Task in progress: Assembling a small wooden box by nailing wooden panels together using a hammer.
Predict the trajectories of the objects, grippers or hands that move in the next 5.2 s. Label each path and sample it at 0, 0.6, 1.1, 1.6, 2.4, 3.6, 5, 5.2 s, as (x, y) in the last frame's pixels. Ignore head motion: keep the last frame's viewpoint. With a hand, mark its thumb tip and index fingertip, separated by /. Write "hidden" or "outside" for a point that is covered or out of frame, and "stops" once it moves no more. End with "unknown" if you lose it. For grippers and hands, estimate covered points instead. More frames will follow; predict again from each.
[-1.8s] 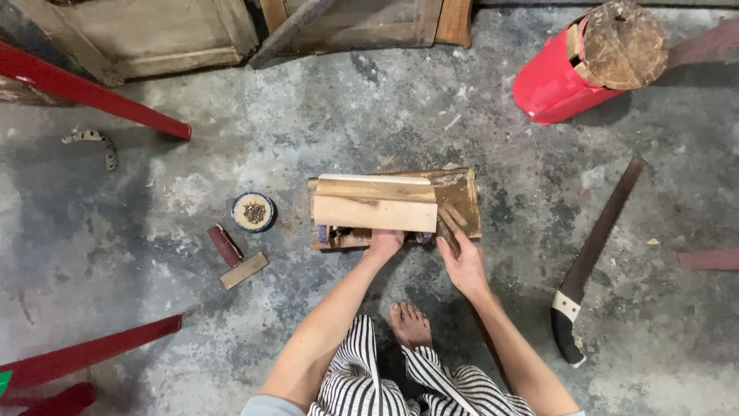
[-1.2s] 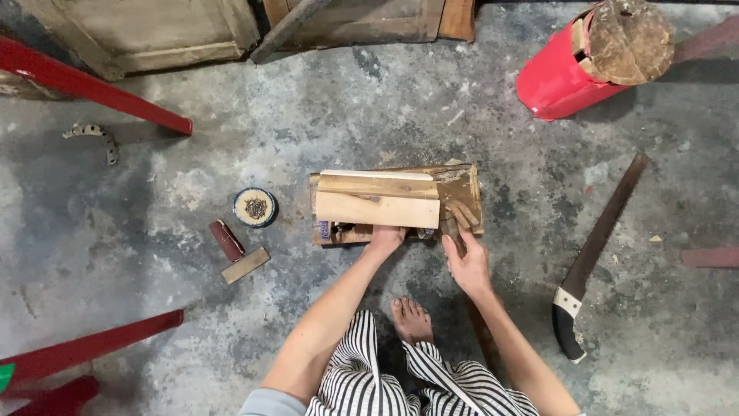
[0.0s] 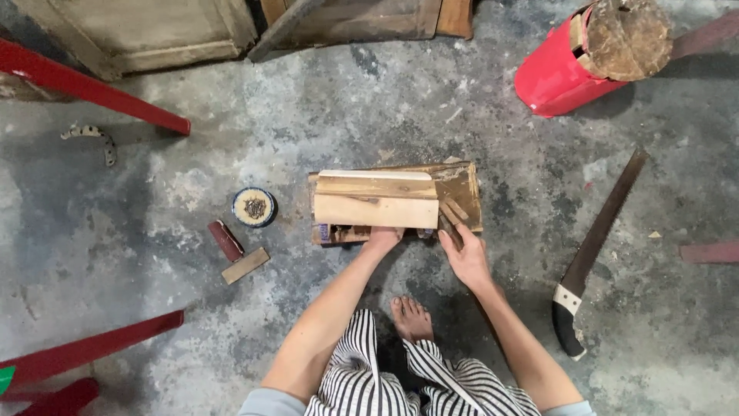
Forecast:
claw hammer with wooden handle: (457, 240) (459, 239) (458, 241) (466, 240) (490, 325) (485, 337) stops
left hand: (412, 214)/(405, 216) (411, 215)/(404, 218) (412, 217)/(405, 221) (413, 218)/(404, 222) (412, 220)/(404, 225) (397, 223)/(397, 226) (344, 204)/(322, 189) (342, 203)/(319, 188)
right hand: (437, 234)/(444, 229) (444, 231)/(447, 232) (445, 223)/(447, 211) (453, 230)/(452, 225) (480, 321)/(499, 303) (434, 205)/(436, 204) (462, 205)/(448, 207) (449, 220)/(444, 215)

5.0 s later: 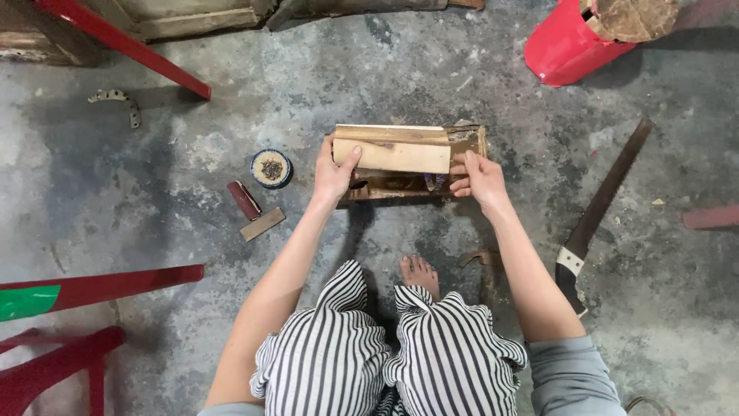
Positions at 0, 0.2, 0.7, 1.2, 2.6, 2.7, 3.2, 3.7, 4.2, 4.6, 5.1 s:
claw hammer with wooden handle: (488, 287) (488, 287) (488, 287) (488, 287) (488, 287) (488, 287) (494, 289) (529, 238) (461, 202) (461, 198) (467, 195)
right hand: (471, 153)/(457, 158) (458, 172)/(453, 169) (449, 186)/(448, 172) (440, 166)/(435, 160) (488, 246)/(502, 239) (478, 276)/(502, 266) (483, 295)/(499, 293) (525, 230)/(516, 229) (455, 196)/(450, 193) (453, 196)/(452, 188) (461, 196)/(458, 187)

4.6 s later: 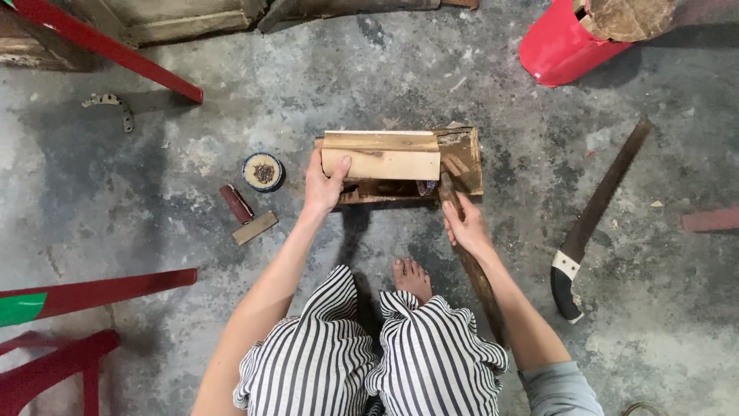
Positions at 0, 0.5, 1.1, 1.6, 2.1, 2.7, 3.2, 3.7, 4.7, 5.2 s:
claw hammer with wooden handle: (454, 207) (460, 203) (456, 204) (456, 208) (446, 209) (477, 224) (482, 265) (464, 272) stops
right hand: (447, 204)/(446, 195) (455, 203)/(452, 194) (453, 208)/(450, 197) (459, 190)/(440, 200) (449, 182)/(428, 199) (474, 207)/(463, 217) (468, 268)/(471, 268) (459, 203)/(457, 196) (434, 152)/(428, 155) (425, 167)/(430, 164)

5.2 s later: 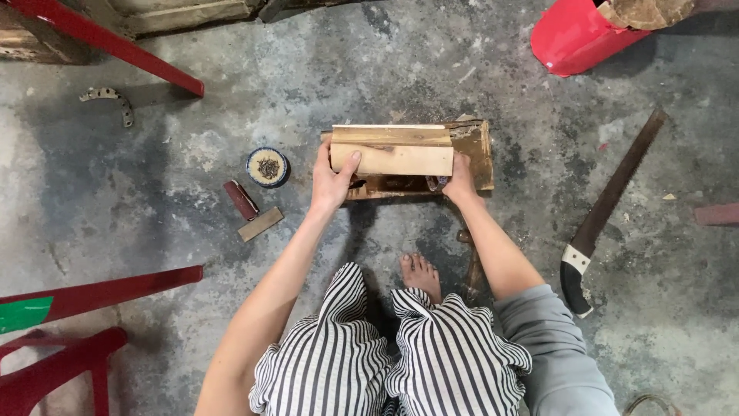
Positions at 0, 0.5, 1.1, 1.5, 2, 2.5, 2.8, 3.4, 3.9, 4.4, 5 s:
claw hammer with wooden handle: (473, 268) (473, 268) (473, 268) (473, 268) (473, 268) (473, 268) (473, 268) (476, 272) (515, 229) (461, 203) (455, 202)
left hand: (358, 151)/(333, 137) (357, 150)/(334, 137) (362, 186)/(360, 178) (414, 187)/(409, 184) (431, 168)/(422, 162) (432, 164)/(423, 158) (430, 166)/(421, 160) (429, 171)/(421, 164) (428, 173)/(420, 167) stops
right hand: (439, 164)/(444, 161) (445, 153)/(439, 155) (439, 160)/(437, 160) (442, 158)/(439, 161) (443, 150)/(434, 152) (441, 170)/(436, 159) (468, 170)/(459, 154) (465, 294)/(478, 287) (500, 243)/(517, 228) (455, 209)/(469, 200) (447, 211)/(460, 200)

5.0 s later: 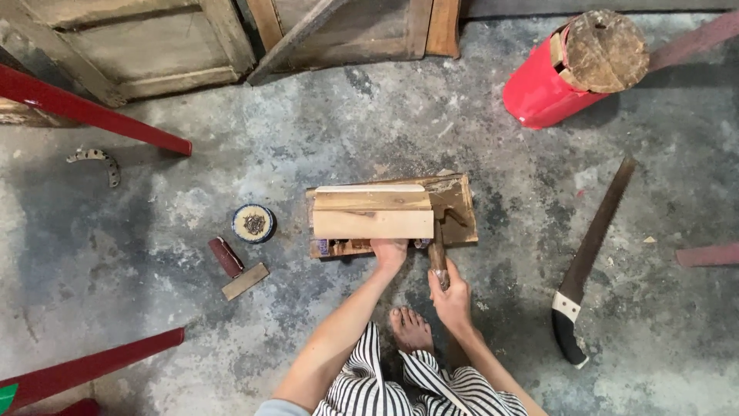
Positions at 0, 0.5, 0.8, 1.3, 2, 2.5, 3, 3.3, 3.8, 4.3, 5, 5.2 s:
claw hammer with wooden handle: (440, 261) (456, 261) (453, 261) (457, 260) (461, 255) (458, 251) (461, 256) (461, 255) (460, 257) (459, 260) (458, 260) (472, 266)
right hand: (432, 272)/(444, 259) (450, 277)/(467, 255) (449, 275)/(460, 252) (452, 271)/(461, 243) (454, 269)/(462, 242) (454, 268)/(462, 241) (459, 267)/(465, 241) (455, 269)/(462, 241) (456, 272)/(463, 244) (455, 273)/(464, 246) (456, 273)/(463, 246) (464, 284)/(481, 260)

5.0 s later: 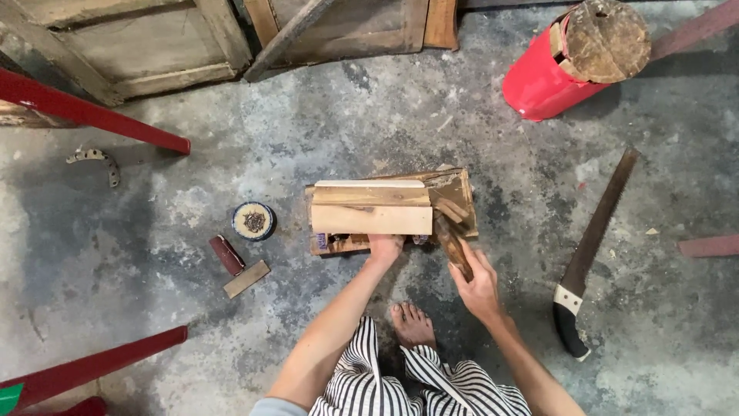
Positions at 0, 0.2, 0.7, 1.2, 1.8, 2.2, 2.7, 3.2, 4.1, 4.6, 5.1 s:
claw hammer with wooden handle: (455, 251) (469, 256) (491, 334) (492, 342) (492, 342) (492, 342) (492, 342) (496, 340) (523, 308) (446, 258) (444, 255)
left hand: (409, 224)/(402, 219) (409, 225)/(402, 220) (406, 226)/(399, 222) (406, 234)/(396, 237) (396, 261)/(396, 242) (339, 251)/(340, 247) (366, 233)/(355, 189) (363, 218)/(356, 189) stops
right hand: (454, 264)/(460, 236) (461, 274)/(479, 250) (487, 368)/(499, 357) (437, 223)/(451, 211) (429, 207)/(429, 206) (428, 204)/(427, 203) (433, 203)/(433, 200) (482, 351)/(492, 340) (502, 314)/(525, 300) (439, 271)/(449, 252) (436, 268)/(445, 247)

